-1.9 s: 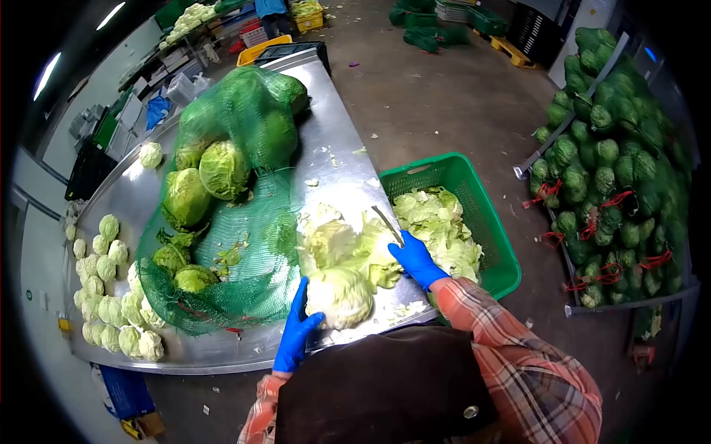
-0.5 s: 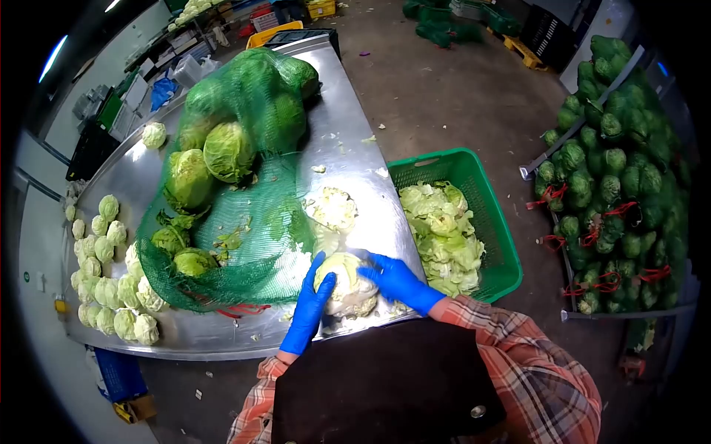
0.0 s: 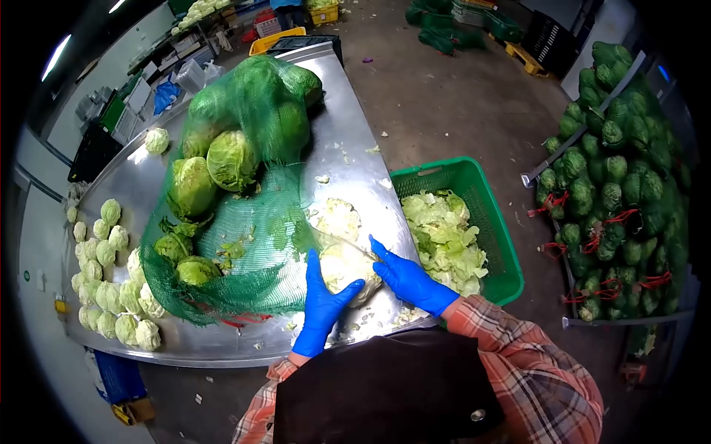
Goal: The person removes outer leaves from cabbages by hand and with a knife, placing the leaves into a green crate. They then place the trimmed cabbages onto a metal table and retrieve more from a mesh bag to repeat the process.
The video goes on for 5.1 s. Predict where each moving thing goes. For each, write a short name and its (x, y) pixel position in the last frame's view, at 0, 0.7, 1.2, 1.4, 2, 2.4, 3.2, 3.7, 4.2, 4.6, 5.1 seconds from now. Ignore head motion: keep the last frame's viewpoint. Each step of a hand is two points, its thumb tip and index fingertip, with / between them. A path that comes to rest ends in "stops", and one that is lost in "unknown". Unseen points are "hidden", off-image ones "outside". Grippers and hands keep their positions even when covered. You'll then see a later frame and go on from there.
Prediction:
curved knife with wooden handle: (364, 252) (381, 238) (396, 236) (394, 242) (391, 256) (366, 271) (377, 252) (357, 266) (363, 250) (351, 263) (363, 264)
pale cabbage head: (348, 274) (357, 277) (338, 306) (343, 305) (335, 291) (343, 289) (348, 277) (341, 283) (339, 286) (340, 283) (309, 303)
left hand: (359, 285)/(313, 253) (364, 290)/(324, 249) (348, 311)/(304, 284) (359, 313)/(309, 280) (326, 305)/(296, 292) (350, 318)/(313, 262) (367, 294)/(320, 262) (340, 282)/(311, 265) (337, 289)/(309, 270) (339, 283)/(310, 267) (290, 317)/(280, 300)
right hand: (374, 270)/(374, 236) (373, 241)/(378, 248) (377, 251)/(396, 221) (342, 296)/(337, 261) (389, 269)/(389, 245) (368, 281)/(367, 273) (378, 268)/(381, 259) (363, 274)/(359, 252) (367, 262)/(366, 268) (358, 271)/(353, 246) (359, 280)/(364, 272)

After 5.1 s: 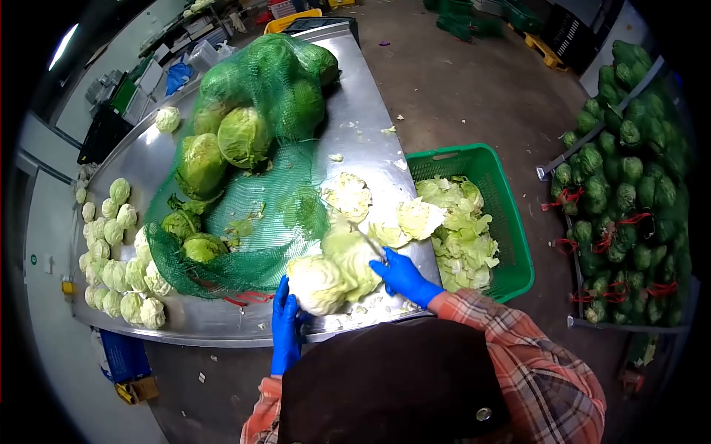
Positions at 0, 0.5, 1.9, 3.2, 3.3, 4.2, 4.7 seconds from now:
curved knife with wooden handle: (374, 246) (366, 249) (387, 235) (395, 210) (400, 209) (373, 248) (361, 241)
pale cabbage head: (317, 284) (353, 254) (356, 252) (330, 277) (342, 272) (349, 256) (345, 241)
left hand: (297, 297)/(287, 280) (377, 269)/(324, 235) (358, 284)/(333, 283) (342, 283)/(305, 263) (355, 278)/(315, 259) (352, 274)/(317, 256) (358, 248)/(318, 220)
right hand: (370, 262)/(374, 255) (374, 258)/(375, 228) (386, 252)/(384, 226) (386, 228)/(396, 213) (383, 231)/(398, 199) (381, 268)/(373, 241) (383, 254)/(378, 244)

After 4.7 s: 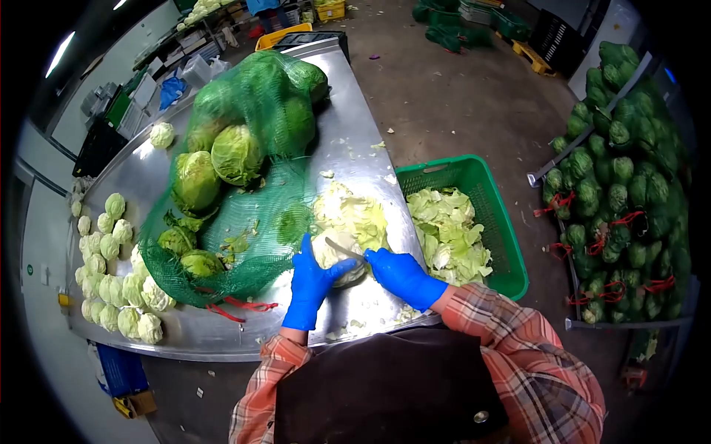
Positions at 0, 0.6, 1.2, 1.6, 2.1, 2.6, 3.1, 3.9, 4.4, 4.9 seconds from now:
curved knife with wooden handle: (353, 255) (361, 225) (345, 233) (346, 263) (353, 265) (354, 262) (384, 232) (381, 228) (358, 242) (350, 253)
pale cabbage head: (338, 256) (334, 265) (333, 268) (310, 288) (345, 275) (346, 274) (336, 293) (311, 294) (348, 274) (342, 257)
left hand: (351, 262)/(311, 236) (346, 276)/(302, 252) (340, 285)/(303, 256) (308, 291)/(291, 279) (365, 288)/(317, 259) (370, 288)/(325, 261) (346, 320)/(312, 276) (288, 292)/(298, 278) (366, 297)/(320, 250) (365, 271)/(316, 243)
right hand: (376, 268)/(370, 258) (365, 245)/(365, 230) (347, 239)/(350, 243) (349, 269)/(348, 268) (360, 275)/(361, 238) (361, 268)/(361, 241) (378, 252)/(381, 239) (378, 246)/(376, 230) (363, 261)/(360, 243) (357, 260)/(361, 234)

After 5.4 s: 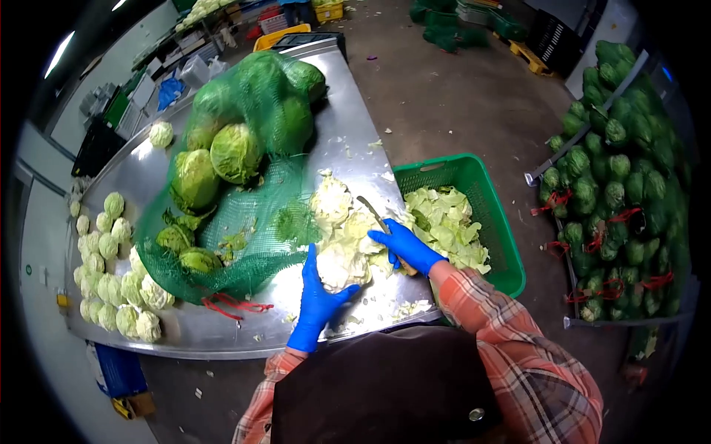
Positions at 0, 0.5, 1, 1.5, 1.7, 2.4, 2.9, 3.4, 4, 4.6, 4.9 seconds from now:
curved knife with wooden handle: (380, 221) (379, 224) (378, 226) (345, 272) (372, 242) (327, 242) (387, 234) (451, 242) (373, 248) (391, 238) (404, 223)
pale cabbage head: (341, 268) (351, 281) (329, 291) (332, 287) (337, 286) (312, 277) (243, 318) (143, 283) (132, 203) stops
green cabbage head: (200, 262) (200, 262) (200, 262) (200, 262) (200, 262) (200, 262) (200, 262) (200, 262) (202, 268) (236, 255) (298, 224)
pile of loose cabbage leaves: (334, 205) (334, 205) (334, 205) (334, 205) (334, 205) (334, 205) (368, 181) hidden hidden hidden hidden
left hand: (357, 288)/(310, 248) (353, 310)/(330, 262) (339, 303)/(306, 271) (321, 304)/(304, 266) (308, 295)/(314, 271) (325, 296)/(328, 273) (248, 308)/(248, 286) (127, 306)/(134, 291) (185, 241)/(180, 242) (265, 246)/(256, 231) (312, 248)/(287, 211)
right hand: (371, 234)/(375, 229) (344, 282)/(344, 237) (370, 248)/(370, 248) (338, 294)/(333, 256) (362, 251)/(362, 239) (326, 251)/(331, 262) (381, 209)/(373, 214) (450, 213)/(439, 219) (372, 267)/(371, 264) (383, 251)/(380, 247) (397, 222)/(393, 216)

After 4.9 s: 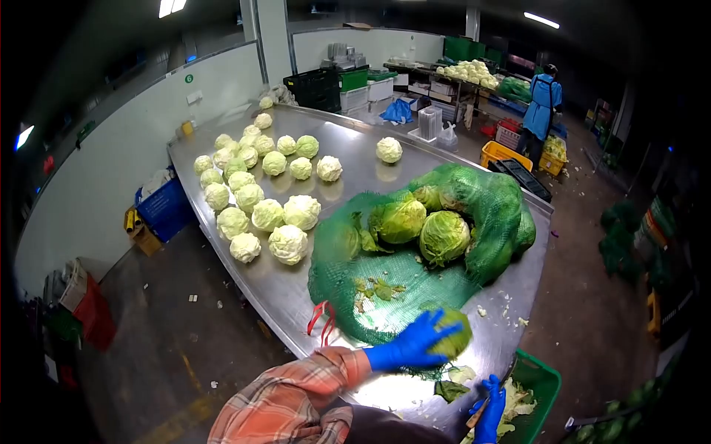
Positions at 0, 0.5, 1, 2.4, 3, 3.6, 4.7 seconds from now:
curved knife with wooden handle: (494, 388) (489, 398) (471, 394) (457, 405) (449, 383) (462, 397) (487, 384)
green cabbage head: (447, 332) (448, 410) (416, 388) (433, 378) (434, 366) (433, 391) (433, 394)
left hand: (446, 357)/(460, 323) (435, 415)/(441, 387) (414, 406)/(430, 361) (449, 386)/(446, 341) (459, 360)/(450, 337) (439, 395)/(436, 363) (443, 401)/(446, 363)
right hand: (494, 385)/(492, 378) (482, 411)/(473, 407) (454, 407)/(458, 395) (454, 408)/(458, 404) (449, 388)/(450, 383) (453, 417)/(464, 392) (483, 388)/(480, 391)

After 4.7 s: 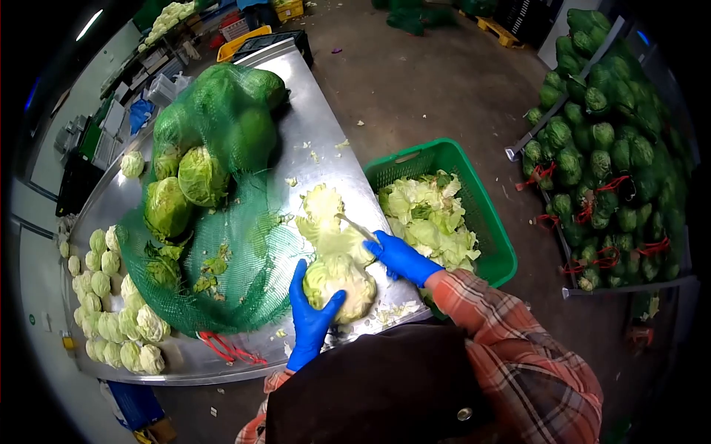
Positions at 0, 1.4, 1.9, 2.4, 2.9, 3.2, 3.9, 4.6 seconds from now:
curved knife with wooden handle: (366, 233) (329, 252) (366, 210) (378, 224) (374, 239) (382, 239) (356, 251) (372, 214)
green cabbage head: (339, 289) (330, 298) (344, 278) (348, 273) (357, 270) (338, 293) (349, 263) (348, 263)
left hand: (341, 294)/(303, 265) (330, 315)/(289, 280) (344, 285)/(303, 260) (348, 269)/(310, 250) (364, 273)/(323, 245) (327, 306)/(293, 274) (357, 276)/(310, 240) (349, 279)/(311, 244)
right hand: (362, 244)/(370, 242) (331, 265)/(337, 255) (371, 226)/(371, 220) (383, 236)/(381, 231) (381, 250)/(381, 251) (383, 248)/(386, 259) (367, 259)/(364, 225) (375, 220)/(372, 223)

